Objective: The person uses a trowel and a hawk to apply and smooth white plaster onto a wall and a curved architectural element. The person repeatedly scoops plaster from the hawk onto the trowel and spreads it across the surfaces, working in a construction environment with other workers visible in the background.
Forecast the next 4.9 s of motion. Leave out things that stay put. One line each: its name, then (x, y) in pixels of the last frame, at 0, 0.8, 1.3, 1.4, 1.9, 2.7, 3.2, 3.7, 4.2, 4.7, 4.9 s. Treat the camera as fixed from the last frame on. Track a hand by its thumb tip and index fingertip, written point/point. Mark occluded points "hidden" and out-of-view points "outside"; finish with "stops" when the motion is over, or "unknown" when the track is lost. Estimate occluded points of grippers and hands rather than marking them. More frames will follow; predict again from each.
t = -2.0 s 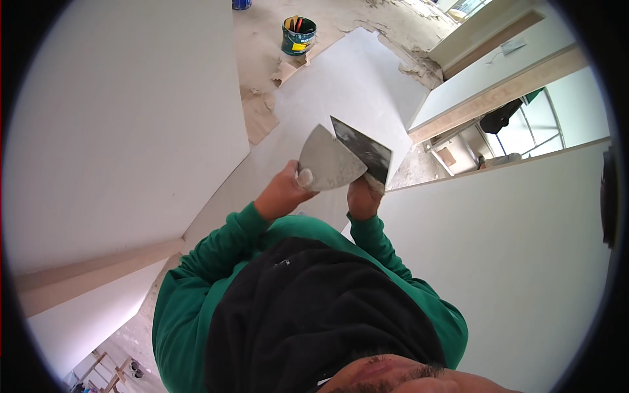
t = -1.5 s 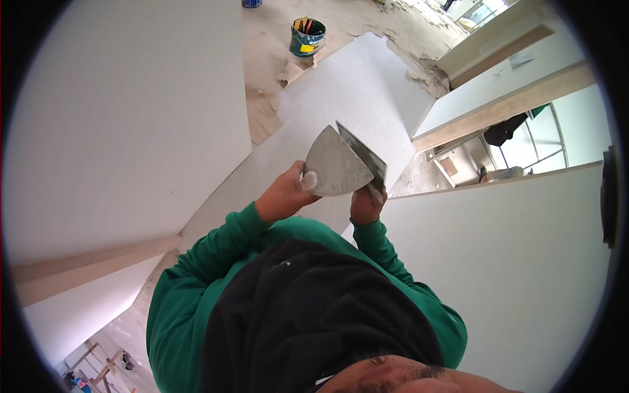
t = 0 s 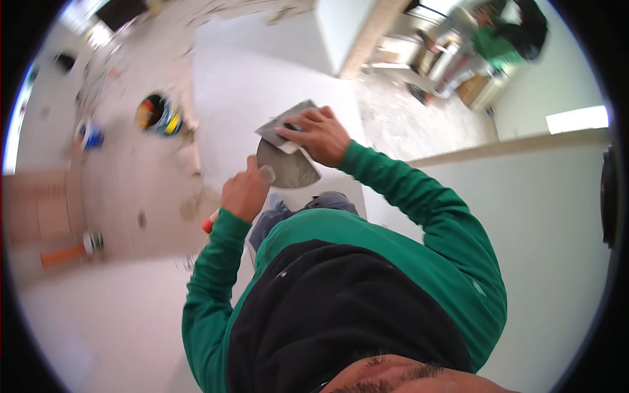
wide fan-shaped putty knife with orange-tipped handle: (287, 169) (317, 28) (281, 16) (259, 12) outside (137, 55) (137, 32) (145, 8) outside outside outside
rectangular steel scraper with pale grip: (286, 125) (358, 34) (407, 111) (387, 122) (312, 82) outside outside outside outside outside outside
left hand: (263, 179)/(254, 164) (295, 33)/(297, 20) (266, 19)/(268, 11) (245, 17)/(245, 10) outside (149, 48)/(148, 51) (139, 35)/(137, 37) (145, 9)/(144, 11) outside outside outside
right hand: (304, 142)/(283, 133) (369, 48)/(360, 33) (411, 107)/(409, 113) (392, 119)/(390, 131) (313, 75)/(322, 84) outside outside outside outside outside outside

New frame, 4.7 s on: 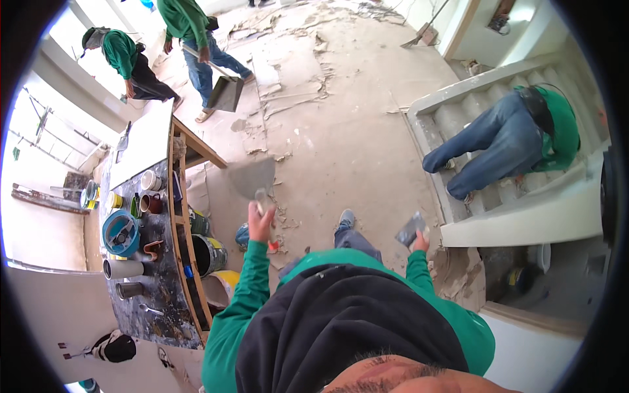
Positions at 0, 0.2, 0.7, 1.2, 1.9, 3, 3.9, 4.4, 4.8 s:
wide fan-shaped putty knife with orange-tipped handle: (255, 180) (299, 115) (312, 51) (311, 19) outside outside outside outside outside
rectangular steel scraper with pale grip: (411, 230) (389, 149) (340, 51) (335, 20) (327, 1) outside outside outside outside
left hand: (275, 205)/(268, 204) (301, 142)/(302, 146) (316, 65)/(317, 68) (313, 28)/(313, 31) (314, 4)/(313, 7) outside outside outside outside
right hand: (418, 230)/(423, 231) (389, 148)/(395, 140) (342, 46)/(345, 41) (334, 18)/(338, 15) outside outside outside outside outside

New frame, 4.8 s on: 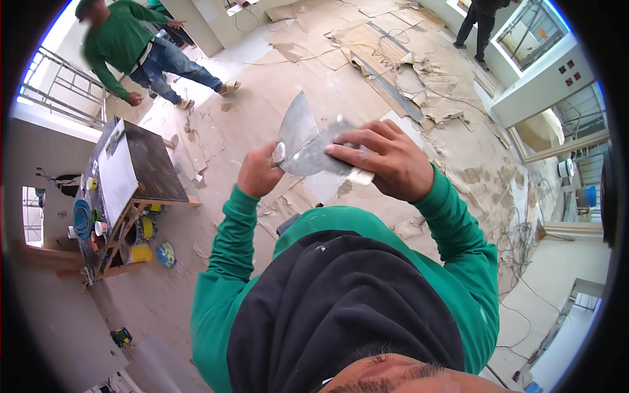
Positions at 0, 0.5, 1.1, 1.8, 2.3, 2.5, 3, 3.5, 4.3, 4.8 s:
wide fan-shaped putty knife with orange-tipped handle: (296, 133) (336, 169) (334, 177) (282, 159) (257, 187) (247, 193) (208, 158) (206, 212) (190, 73) (192, 24)
rectangular steel scraper with pale grip: (324, 154) (351, 115) (362, 120) (333, 180) (263, 168) (233, 155) (310, 130) (278, 97) (245, 42) (199, 17)
left hand: (288, 160)/(284, 150) (305, 176)/(299, 161) (303, 189)/(296, 177) (278, 189)/(275, 183) (245, 210)/(238, 203) (237, 214)/(230, 205) (215, 171)/(210, 173) (217, 212)/(220, 221) (189, 79)/(191, 81) (197, 23)/(197, 26)
right hand: (370, 150)/(340, 138) (381, 124)/(363, 120) (388, 125)/(375, 120) (326, 159)/(326, 161) (278, 165)/(261, 172) (253, 158)/(234, 160) (312, 127)/(321, 124) (277, 95)/(284, 96) (245, 42)/(249, 44) outside

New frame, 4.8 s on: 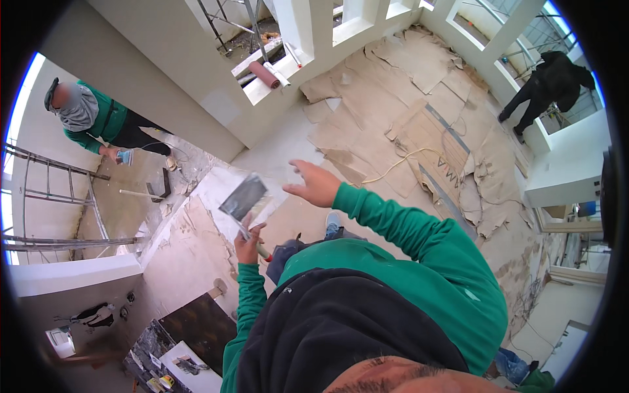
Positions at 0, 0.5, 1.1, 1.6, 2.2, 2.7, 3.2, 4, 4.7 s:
wide fan-shaped putty knife with orange-tipped handle: (239, 222) (257, 148) (276, 88) (324, 95) (313, 136) (318, 121) (334, 72) (343, 100) (341, 128)
rectangular steel scraper with pale grip: (244, 198) (265, 132) (285, 81) (314, 90) (322, 106) (329, 118) (335, 68) (362, 34) (353, 34)
left hand: (257, 230)/(249, 220) (261, 255)/(256, 257) (286, 95)/(283, 98) (326, 97)/(319, 97) (326, 138)/(320, 143) (328, 121)/(323, 128) (345, 71)/(341, 77) (346, 100)/(342, 103) (347, 126)/(344, 133)
right hand: (283, 189)/(286, 168) (215, 91)/(215, 87) (294, 106)/(293, 105) (359, 95)/(361, 98) (361, 116)/(361, 118) (339, 92)/(339, 94) (344, 78)/(342, 79) (364, 35)/(368, 36) (354, 32)/(356, 31)

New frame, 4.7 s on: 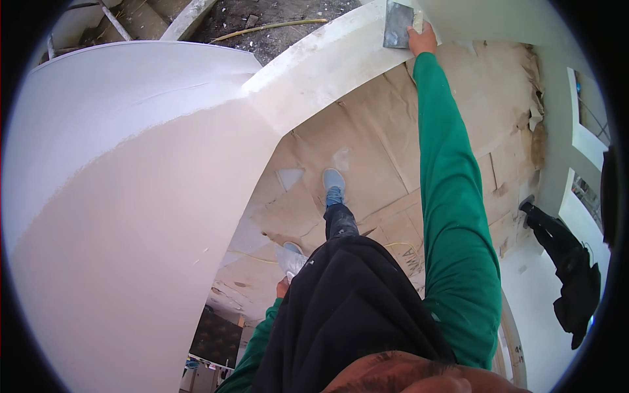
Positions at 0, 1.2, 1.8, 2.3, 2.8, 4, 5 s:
rectangular steel scraper with pale grip: (401, 26) (338, 31) (302, 55) (293, 88) (270, 116) outside outside
right hand: (406, 25)/(416, 18) (347, 32)/(354, 18) (303, 55)/(307, 39) (297, 90)/(299, 73) (276, 127)/(278, 118) outside outside

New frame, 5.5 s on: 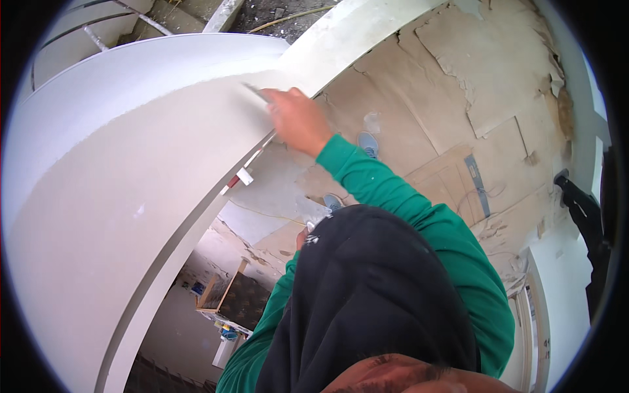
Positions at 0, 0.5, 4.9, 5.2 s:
wide fan-shaped putty knife with orange-tipped handle: (312, 212) (318, 232) hidden (314, 223)
rectangular steel scraper with pale grip: (258, 94) (365, 48) outside outside
left hand: (321, 234)/(315, 229) (325, 246)/(325, 245) unknown
right hand: (276, 110)/(270, 96) (367, 47)/(376, 37) outside outside

